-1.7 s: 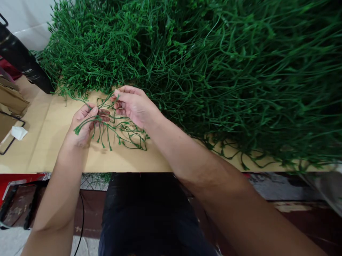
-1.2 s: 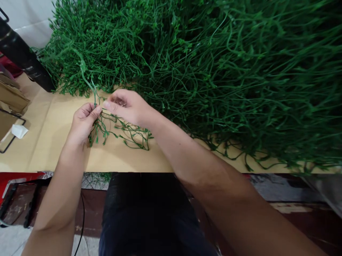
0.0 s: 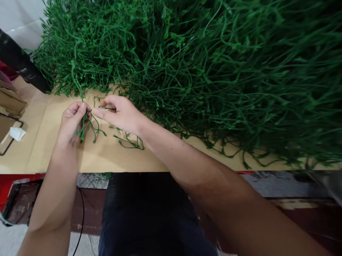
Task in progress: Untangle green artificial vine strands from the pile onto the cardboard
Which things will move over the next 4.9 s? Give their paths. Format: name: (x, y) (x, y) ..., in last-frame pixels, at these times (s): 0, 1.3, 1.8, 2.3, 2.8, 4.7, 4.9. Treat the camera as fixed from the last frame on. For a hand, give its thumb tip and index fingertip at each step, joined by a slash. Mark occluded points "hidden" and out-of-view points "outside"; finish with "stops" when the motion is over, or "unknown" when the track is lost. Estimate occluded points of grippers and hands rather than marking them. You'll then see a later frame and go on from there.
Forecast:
green artificial vine sprig: (87, 119) (83, 120) (79, 120) (81, 122) (82, 125) (73, 125) (74, 124)
left hand: (91, 104)/(88, 110) (81, 102)/(83, 108) (79, 102)/(80, 106) (83, 102)/(84, 108) (80, 102)/(80, 108) (62, 95)/(73, 108) (63, 95)/(74, 108)
right hand: (91, 113)/(100, 114) (96, 115)/(106, 120) (94, 122)/(104, 127) (95, 127)/(97, 121) (91, 135)/(102, 139) (172, 76)/(177, 94) (188, 64)/(198, 74)

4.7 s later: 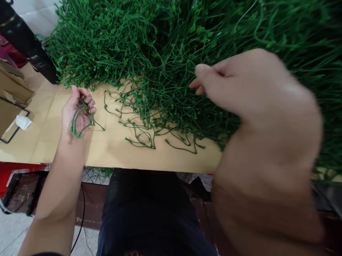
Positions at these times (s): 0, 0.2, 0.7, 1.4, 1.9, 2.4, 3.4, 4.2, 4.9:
green artificial vine sprig: (83, 115) (84, 115) (84, 114) (89, 114) (90, 109) (102, 111) (95, 113) (105, 113) (98, 114)
left hand: (74, 83)/(86, 97) (75, 83)/(86, 97) (69, 83)/(85, 96) (76, 89)/(82, 98) (75, 82)/(91, 92) (89, 86)/(110, 90) (81, 85)/(98, 94) (93, 88)/(114, 97) (82, 87)/(93, 99)
right hand: (195, 71)/(196, 91) (216, 58)/(223, 70) (112, 113)/(116, 105) (91, 131)/(100, 140) unknown

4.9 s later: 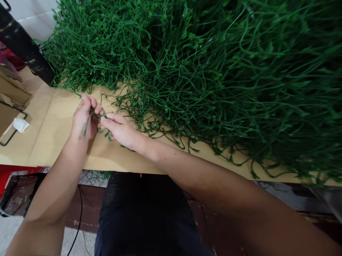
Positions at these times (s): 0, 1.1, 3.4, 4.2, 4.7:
green artificial vine sprig: (94, 117) (105, 116) hidden hidden hidden
tangled bunch of green vine strands: hidden hidden (114, 109) (114, 106) (105, 106)
left hand: (79, 91)/(89, 103) (96, 91)/(109, 101) unknown
right hand: (98, 120)/(106, 129) (92, 117)/(97, 123) unknown

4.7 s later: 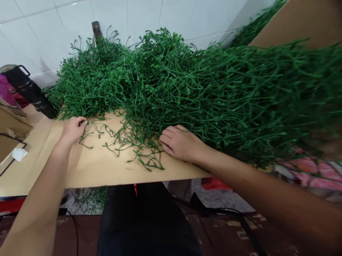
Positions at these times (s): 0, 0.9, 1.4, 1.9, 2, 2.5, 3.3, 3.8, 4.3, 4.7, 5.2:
tangled bunch of green vine strands: (99, 131) (102, 133) (104, 142) (106, 138) (106, 139) (108, 140) (97, 137) (94, 140) (85, 134) (87, 137) (92, 136)
left hand: (86, 123)/(86, 122) (88, 134)/(91, 131) (99, 149)/(99, 145) (97, 138)/(99, 138) (97, 138)/(98, 137) (101, 139)/(103, 138) (92, 137)/(94, 137) (96, 138)/(97, 137) (84, 137)/(86, 137) (79, 131)/(81, 133) (71, 134)/(91, 131)
right hand: (161, 142)/(164, 144) (116, 138)/(115, 129) (110, 147)/(119, 152) (114, 144)/(118, 152) (114, 142)/(119, 149) (112, 132)/(113, 142) (146, 115)/(157, 106) (99, 146)/(101, 150) (102, 209)/(102, 217) (161, 116)/(163, 108) (88, 148)/(93, 144)

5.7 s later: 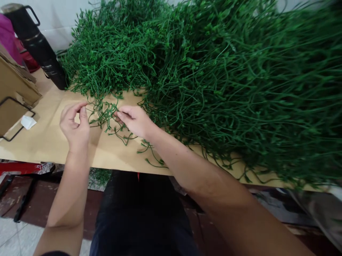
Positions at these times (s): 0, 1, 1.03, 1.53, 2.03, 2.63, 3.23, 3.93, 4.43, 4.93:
tangled bunch of green vine strands: (104, 114) (35, 114) (35, 115) (77, 106) (65, 106) (69, 114) stops
small green vine sprig: hidden hidden hidden hidden hidden (96, 115) (108, 118) (96, 115) (107, 118) (106, 116)
left hand: (86, 107)/(91, 104) (16, 100)/(15, 106) (13, 99)/(12, 104) (70, 98)/(68, 98) (57, 103)/(56, 104) (96, 113)/(98, 111) (107, 115)/(106, 122) (93, 110)/(94, 117) (106, 114)/(106, 115) (104, 115)/(106, 115)
right hand: (116, 114)/(122, 120) (126, 123)/(126, 118) (127, 122)/(127, 117) (115, 119)/(115, 112) (92, 129)/(87, 123) (147, 104)/(145, 106) (111, 112)/(114, 118) (128, 125)/(137, 132) (106, 111)/(114, 114) (111, 112)/(115, 119)

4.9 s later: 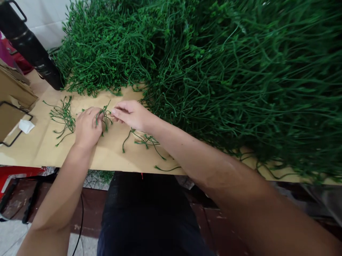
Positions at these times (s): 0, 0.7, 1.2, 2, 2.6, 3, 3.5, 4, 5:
left hand: (101, 115)/(103, 115) (100, 113)/(101, 118) (93, 112)/(95, 119) (103, 107)/(104, 119) (104, 109)/(103, 120) (108, 115)/(108, 121) (106, 114)/(107, 116) (100, 113)/(100, 122) (109, 116)/(105, 122)
right hand: (108, 111)/(113, 119) (108, 118)/(114, 125) (107, 162)/(111, 169) (112, 110)/(106, 101) (102, 122)/(112, 122) (111, 111)/(113, 118) (115, 104)/(117, 111) (105, 103)/(114, 118) (112, 112)/(113, 118)

